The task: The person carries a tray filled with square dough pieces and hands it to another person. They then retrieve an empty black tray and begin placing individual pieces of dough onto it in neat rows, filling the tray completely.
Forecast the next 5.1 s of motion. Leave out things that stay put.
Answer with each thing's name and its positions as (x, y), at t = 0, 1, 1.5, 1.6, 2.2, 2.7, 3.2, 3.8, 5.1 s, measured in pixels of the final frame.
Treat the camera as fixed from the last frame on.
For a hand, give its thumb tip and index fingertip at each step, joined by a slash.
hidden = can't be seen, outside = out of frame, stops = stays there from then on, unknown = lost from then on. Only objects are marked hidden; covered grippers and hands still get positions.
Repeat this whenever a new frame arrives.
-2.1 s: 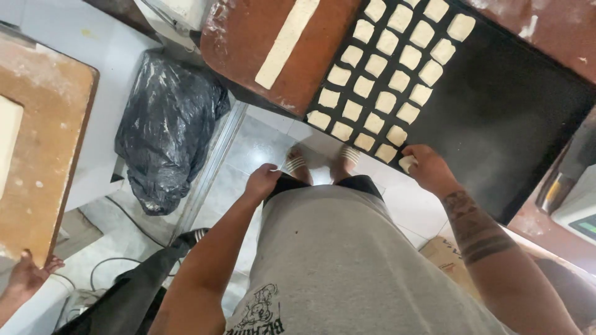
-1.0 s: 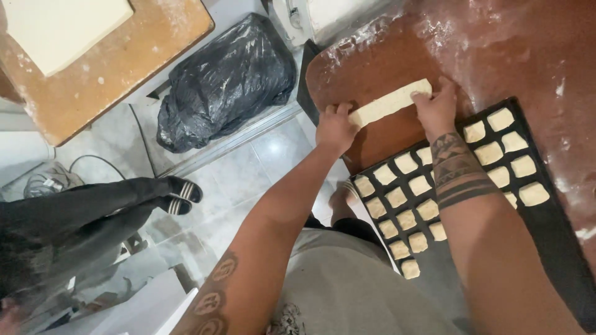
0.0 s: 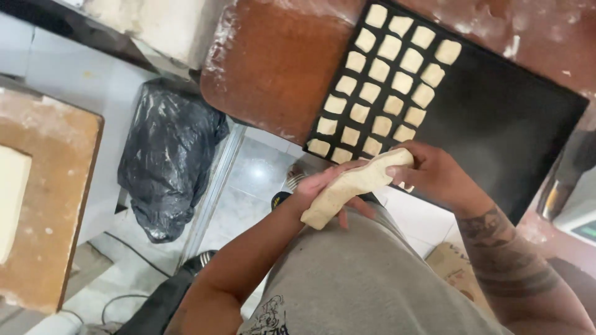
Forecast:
long dough strip: (356, 183) (378, 216) (399, 207) (397, 200) (359, 235) (359, 227) (398, 199) (382, 220) (395, 196)
left hand: (331, 168)/(369, 161) (371, 206)/(391, 189) (393, 209)/(406, 192) (393, 210)/(396, 190) (357, 235)/(370, 217) (357, 214)/(355, 203) (416, 194)/(408, 183) (393, 203)/(389, 196) (409, 201)/(397, 179)
right hand: (390, 173)/(388, 157) (421, 168)/(425, 153) (424, 198)/(418, 189) (418, 191)/(411, 178) (446, 143)/(457, 139) (442, 149)/(442, 134) (432, 171)/(420, 169) (441, 129)/(439, 114) (449, 103)/(449, 85)

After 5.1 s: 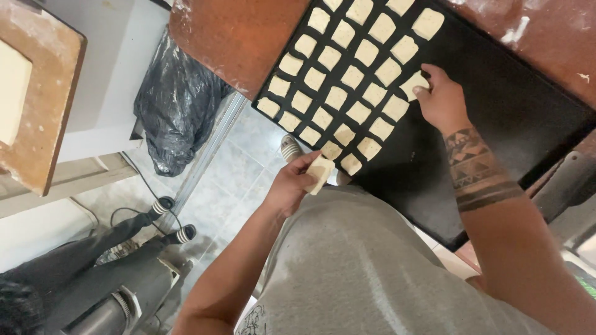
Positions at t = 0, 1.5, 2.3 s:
long dough strip: (319, 174) (310, 174) (361, 130)
left hand: (319, 180)/(320, 156) (316, 177)/(313, 165) (324, 163)/(317, 140)
right hand: (416, 91)/(423, 70) (431, 62)/(436, 41) (373, 136)/(371, 120)

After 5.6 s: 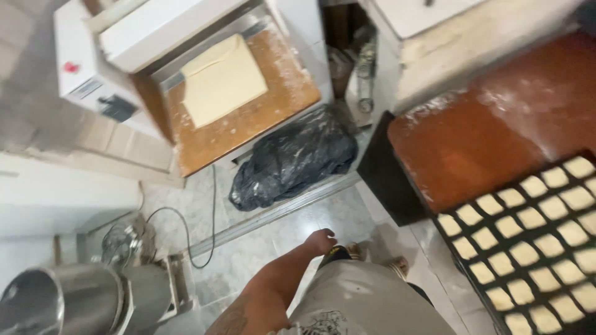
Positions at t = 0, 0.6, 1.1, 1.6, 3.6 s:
black baking tray: (540, 284) (540, 284) (528, 280) (457, 255) hidden
long dough strip: hidden outside outside (595, 246) hidden
square dough piece: (518, 324) (518, 324) (518, 324) (456, 300) hidden
square dough piece: (544, 319) (544, 319) (544, 319) (483, 295) hidden
square dough piece: (566, 308) (566, 308) (566, 308) (509, 287) hidden
square dough piece: (586, 296) (586, 296) (586, 296) (518, 272) hidden
square dough piece: outside outside outside (530, 258) hidden
square dough piece: outside outside outside (552, 248) hidden
left hand: (337, 240)/(333, 234) (376, 233)/(374, 227) (451, 213)/(438, 191) (414, 172)/(385, 184) outside

